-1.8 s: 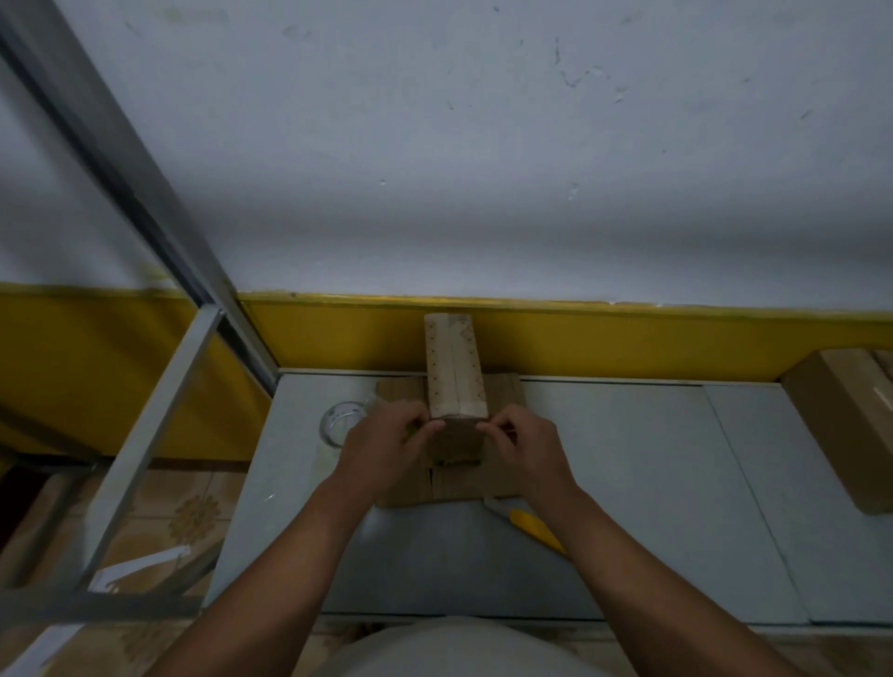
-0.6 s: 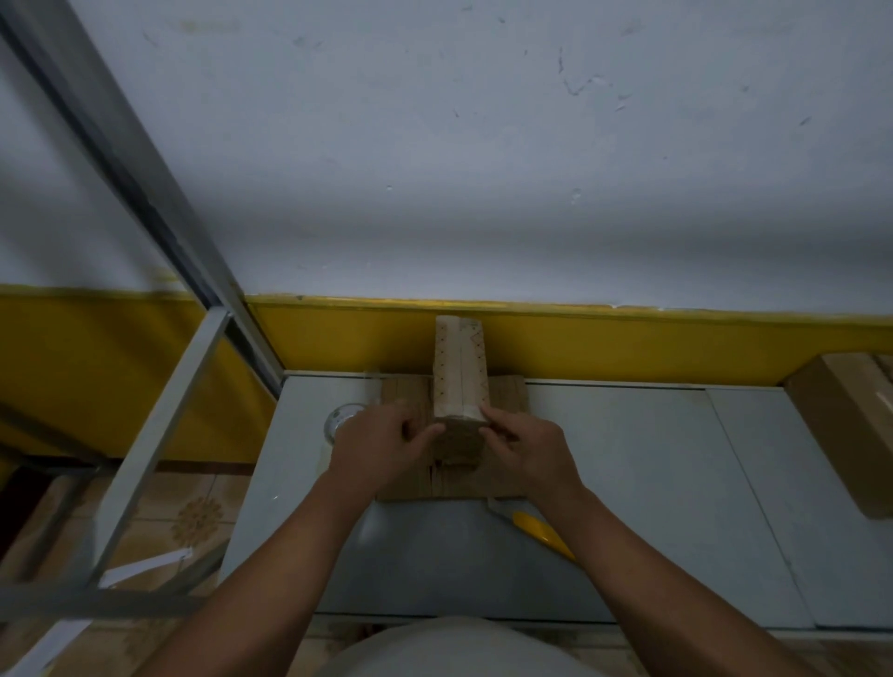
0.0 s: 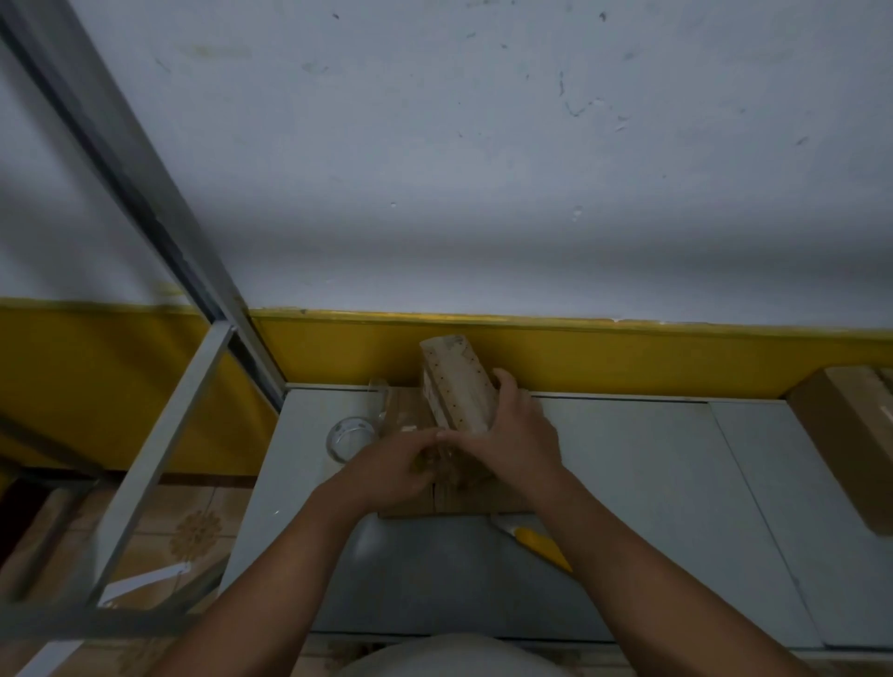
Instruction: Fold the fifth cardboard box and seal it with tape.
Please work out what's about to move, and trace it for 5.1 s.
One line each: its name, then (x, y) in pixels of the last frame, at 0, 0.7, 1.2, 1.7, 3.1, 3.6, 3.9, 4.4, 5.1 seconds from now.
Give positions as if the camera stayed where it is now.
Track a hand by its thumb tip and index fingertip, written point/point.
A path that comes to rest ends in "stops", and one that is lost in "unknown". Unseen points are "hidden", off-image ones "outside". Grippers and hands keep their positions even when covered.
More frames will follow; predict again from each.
yellowish clear tape roll: hidden hidden hidden hidden (455, 439) (461, 458) (429, 459) (404, 439) (407, 442)
left hand: (439, 466)/(457, 453) (418, 451)/(427, 420) (457, 435)/(451, 400) (467, 440)/(454, 386) (484, 449)/(451, 384) (474, 456)/(455, 488) (452, 437)/(414, 481) (444, 421)/(390, 443) (452, 427)/(410, 447)
right hand: (437, 433)/(496, 369) (439, 375)/(430, 352) (462, 390)/(473, 369) (470, 379)/(496, 360) (491, 427)/(486, 430) (497, 421)/(497, 424) (531, 404)/(521, 412) (518, 414)/(514, 417) (510, 427)/(514, 432)

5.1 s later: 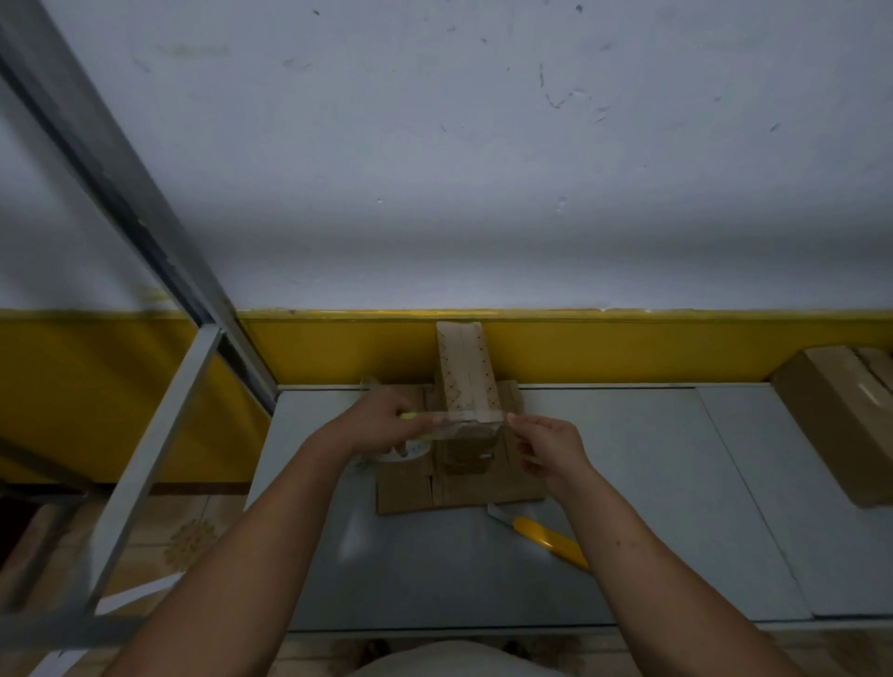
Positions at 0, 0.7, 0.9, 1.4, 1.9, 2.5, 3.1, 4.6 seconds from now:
yellowish clear tape roll: (402, 437) (445, 444) (473, 456) (488, 452) stops
yellow utility knife: (548, 539) (548, 539) (548, 539) (539, 529) (591, 476) (537, 452) (538, 449) (544, 444)
left hand: (447, 419)/(406, 442) (465, 432)/(442, 452) (493, 441)/(469, 470) (504, 415)/(489, 411) (491, 423)/(487, 415) (491, 425)/(485, 416) (490, 423)/(483, 413) (495, 421)/(498, 421)
right hand: (504, 418)/(508, 423) (518, 400)/(512, 404) (545, 377)/(516, 388) (535, 555)/(553, 511) (590, 486)/(584, 480) (538, 461)/(539, 459) (537, 461)/(539, 461) (537, 451)/(543, 468)

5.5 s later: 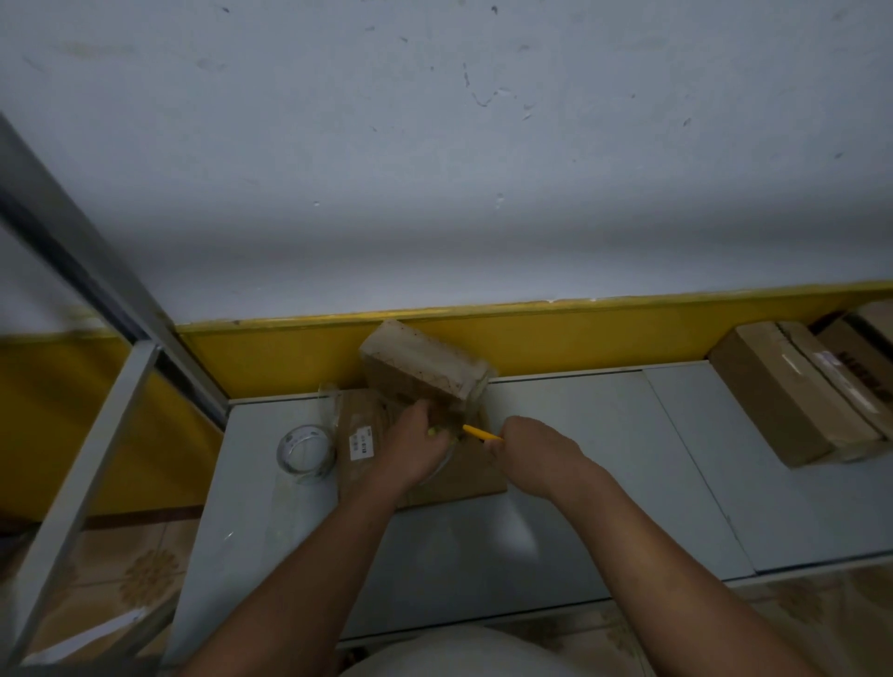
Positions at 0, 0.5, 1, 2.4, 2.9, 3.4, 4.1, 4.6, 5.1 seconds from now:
patterned cardboard box with shipping label: (424, 374) (424, 374) (424, 374) (421, 390) (414, 395) stops
yellowish clear tape roll: (437, 449) (412, 448) (395, 492) (376, 511) stops
yellow utility knife: (486, 436) (522, 510) (489, 513) stops
left hand: (453, 423)/(447, 407) (428, 445)/(421, 405) (409, 502)/(409, 442) (420, 427)/(410, 397) (405, 442)/(391, 426) (395, 439)/(389, 439) (372, 434)/(385, 429) (381, 437)/(385, 432) (385, 434)/(381, 433)
right hand: (489, 436)/(506, 451) (529, 518)/(528, 506) (513, 450)/(516, 435) (443, 429)/(449, 410) (441, 445)/(446, 428) (443, 440)/(445, 436) (452, 437)/(438, 407) (436, 443)/(434, 417) (435, 439)/(435, 414)

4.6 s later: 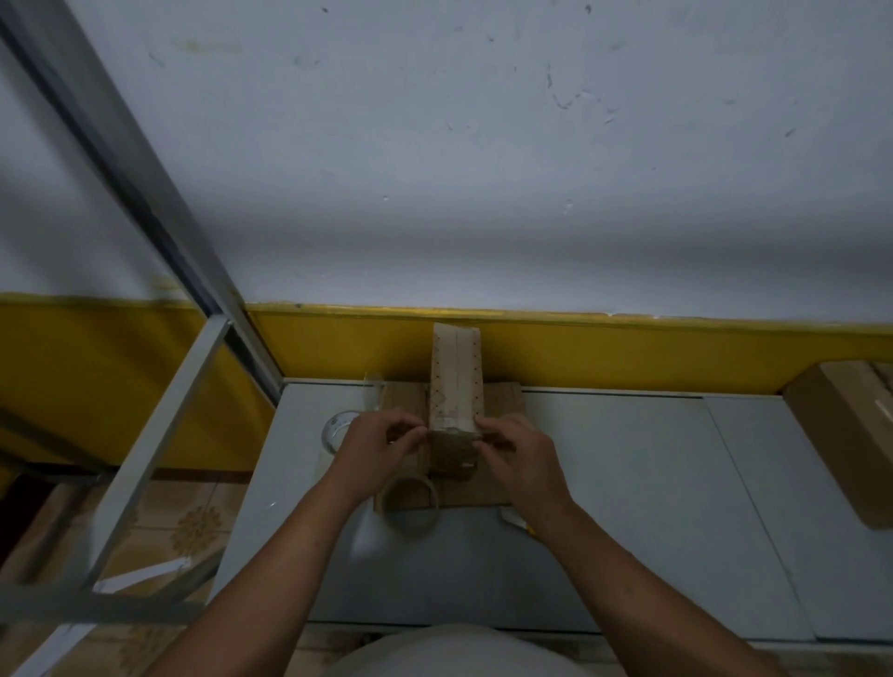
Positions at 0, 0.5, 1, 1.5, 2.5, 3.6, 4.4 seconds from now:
patterned cardboard box with shipping label: (455, 394) (457, 393) (452, 382) (481, 375) (703, 451) outside (823, 420)
left hand: (423, 432)/(428, 428) (427, 430)/(423, 427) (468, 383)/(423, 380) (423, 374)/(448, 378) (686, 443)/(709, 430) outside (844, 412)/(810, 342)
right hand: (478, 446)/(478, 419) (476, 441)/(479, 416) (448, 451)/(442, 421) (538, 385)/(539, 375) (775, 496)/(780, 448) outside outside/(876, 401)

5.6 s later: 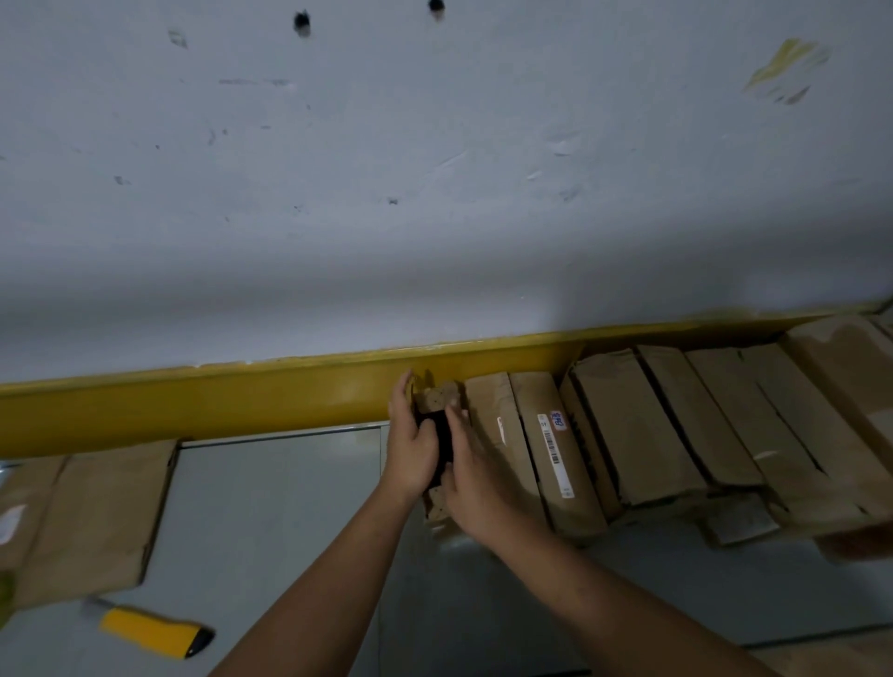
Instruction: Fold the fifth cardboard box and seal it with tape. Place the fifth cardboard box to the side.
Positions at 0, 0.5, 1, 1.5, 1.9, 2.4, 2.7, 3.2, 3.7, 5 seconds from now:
patterned cardboard box with shipping label: (441, 454) (437, 459) (449, 452) (460, 435) (486, 429) (496, 427) (495, 427) (507, 429) (542, 405) (542, 405)
left hand: (425, 422)/(410, 376) (441, 432)/(426, 399) (458, 424)/(433, 395) (446, 420)/(460, 393) (482, 449)/(456, 420) (486, 445)/(469, 407) (482, 445)/(455, 413) (495, 429)/(447, 391) (190, 538)/(124, 493) outside
right hand: (444, 467)/(451, 399) (450, 472)/(446, 418) (464, 456)/(456, 410) (447, 463)/(466, 415) (532, 446)/(539, 419) (535, 449)/(561, 390) (532, 446)/(563, 390) (529, 424)/(547, 370) (219, 529)/(226, 424) outside

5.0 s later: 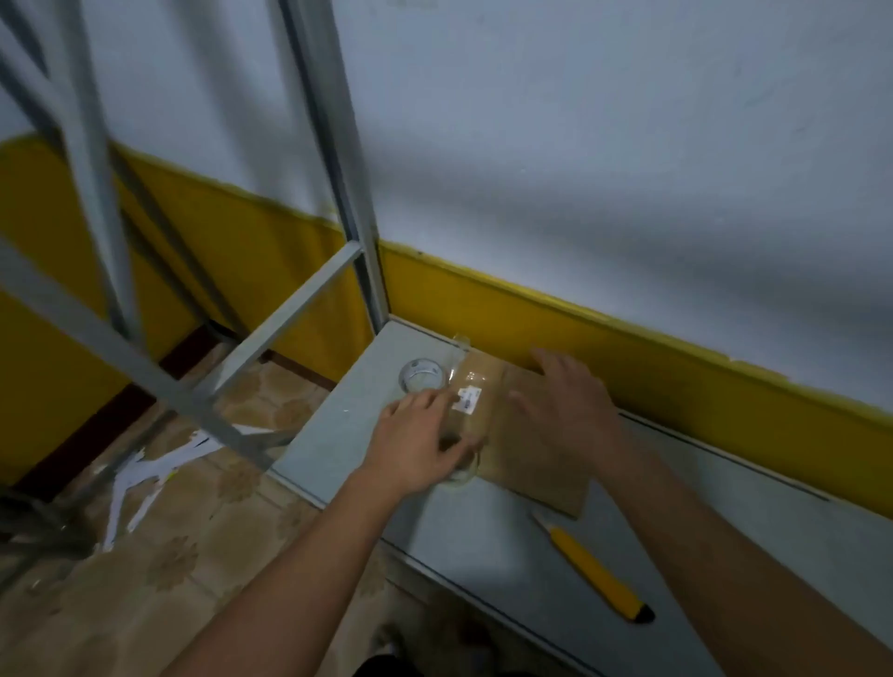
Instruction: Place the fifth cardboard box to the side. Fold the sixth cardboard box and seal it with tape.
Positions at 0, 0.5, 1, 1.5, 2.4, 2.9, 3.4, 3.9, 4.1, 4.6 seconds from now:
plain brown cardboard box: (516, 430) (516, 430) (517, 430) (530, 424) (529, 404) (521, 413) (524, 426) (525, 426) (526, 425) (525, 375)
yellowish clear tape roll: (456, 463) (411, 449) (363, 439) stops
left hand: (476, 440)/(455, 397) (417, 475)/(416, 477) (437, 429)/(443, 419) (473, 457)/(471, 414) (474, 366)/(467, 375) (475, 391)/(459, 387) (466, 373)/(494, 363) (483, 382)/(502, 366) (486, 379)/(484, 341) (470, 418)/(471, 366)
right hand: (511, 390)/(531, 353) (561, 466)/(569, 449) (570, 470)/(601, 454) (550, 484)/(590, 446) (591, 392)/(581, 391) (582, 407)/(577, 386) (591, 410)/(575, 386) (564, 416)/(587, 395) (573, 410)/(585, 401) (554, 454)/(571, 416)

